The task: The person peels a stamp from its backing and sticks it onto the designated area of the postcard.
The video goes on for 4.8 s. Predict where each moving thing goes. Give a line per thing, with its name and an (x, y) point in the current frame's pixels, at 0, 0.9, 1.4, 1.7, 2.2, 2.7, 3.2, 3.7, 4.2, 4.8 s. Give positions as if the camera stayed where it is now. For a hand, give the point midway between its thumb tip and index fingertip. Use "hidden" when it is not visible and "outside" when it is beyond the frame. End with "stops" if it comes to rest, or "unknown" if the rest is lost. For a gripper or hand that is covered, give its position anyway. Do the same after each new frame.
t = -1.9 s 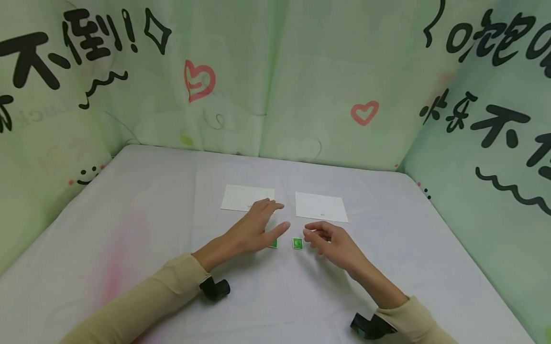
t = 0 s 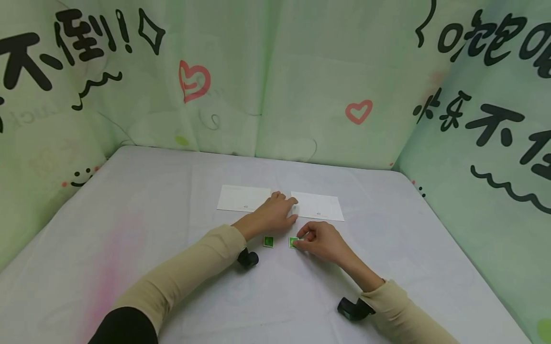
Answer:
green postage stamp: (294, 243) (294, 244) (294, 244) (294, 242) (294, 237) (291, 232) (291, 228) stops
left hand: (303, 208) (303, 213) (303, 211) (302, 211) (297, 215) (293, 223) (294, 230) (295, 231) (294, 232) (290, 234)

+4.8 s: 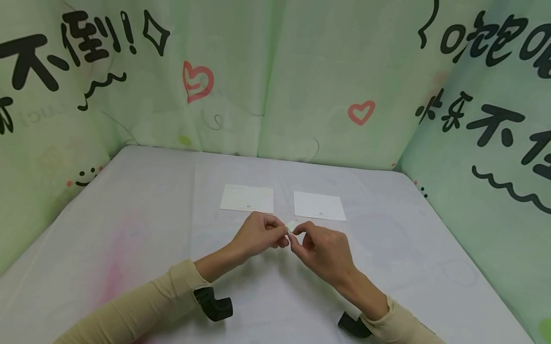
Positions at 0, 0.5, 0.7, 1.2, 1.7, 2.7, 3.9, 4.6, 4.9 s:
green postage stamp: (291, 227) (289, 232) (288, 234) (287, 236) (281, 232) (283, 233) (293, 232) (310, 221) (318, 217)
translucent stamp backing: hidden hidden hidden hidden (294, 233) (285, 248) stops
left hand: (293, 233) (291, 238) (291, 239) (290, 239) (284, 236) (284, 237) (293, 239) (294, 227) (295, 221)
right hand: (302, 235) (300, 238) (299, 239) (302, 237) (309, 232) (304, 238) (309, 236) (322, 224) (329, 221)

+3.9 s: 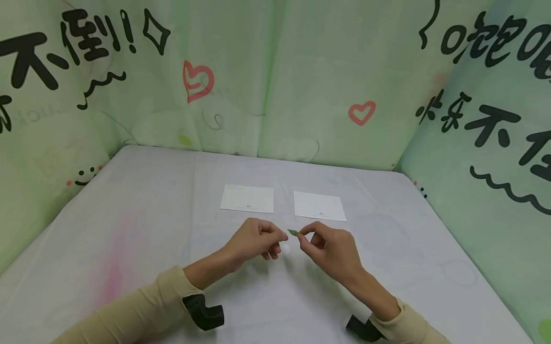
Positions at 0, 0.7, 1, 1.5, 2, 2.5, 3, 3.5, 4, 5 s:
green postage stamp: (294, 232) (311, 221) (318, 217) (327, 211) (333, 207) (337, 203) stops
left hand: (293, 239) (294, 227) (295, 220) (302, 214) (306, 209) (307, 206) (307, 206) (306, 208) stops
right hand: (309, 236) (322, 224) (329, 221) (338, 215) (343, 210) (347, 205) stops

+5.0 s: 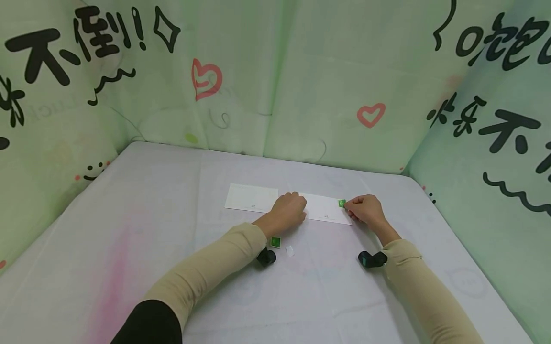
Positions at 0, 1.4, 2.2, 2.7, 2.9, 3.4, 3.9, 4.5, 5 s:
right hand: (353, 206) (351, 200) (343, 205) (341, 207) (342, 207) (341, 207) (343, 204) (356, 189) (347, 193)

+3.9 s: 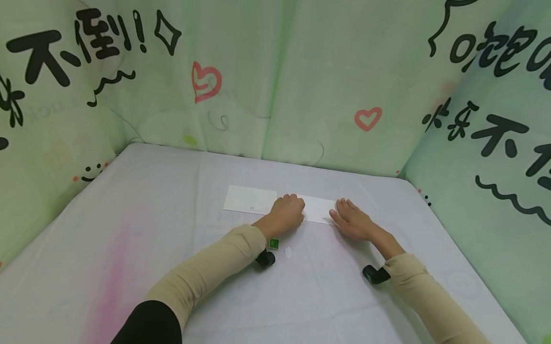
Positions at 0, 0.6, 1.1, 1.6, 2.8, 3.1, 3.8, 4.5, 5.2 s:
left hand: (307, 213) (308, 209) (301, 207) (282, 205) (244, 203) (239, 202) (234, 200) stops
right hand: (340, 205) (353, 191) (344, 195) (328, 199) (296, 217) (291, 222) (287, 238) stops

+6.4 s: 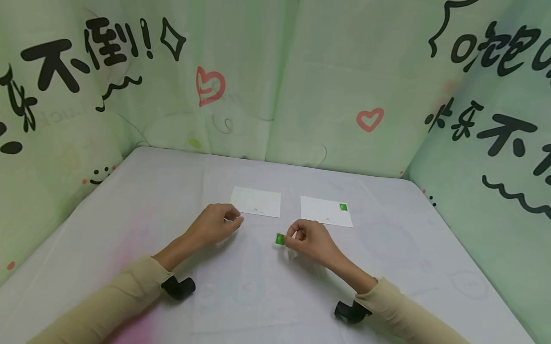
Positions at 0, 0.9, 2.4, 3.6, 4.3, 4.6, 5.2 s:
translucent stamp backing: hidden hidden hidden (286, 240) (287, 269) stops
left hand: (249, 218) (276, 239) (284, 242) (279, 246) (276, 245) (279, 248) (283, 249)

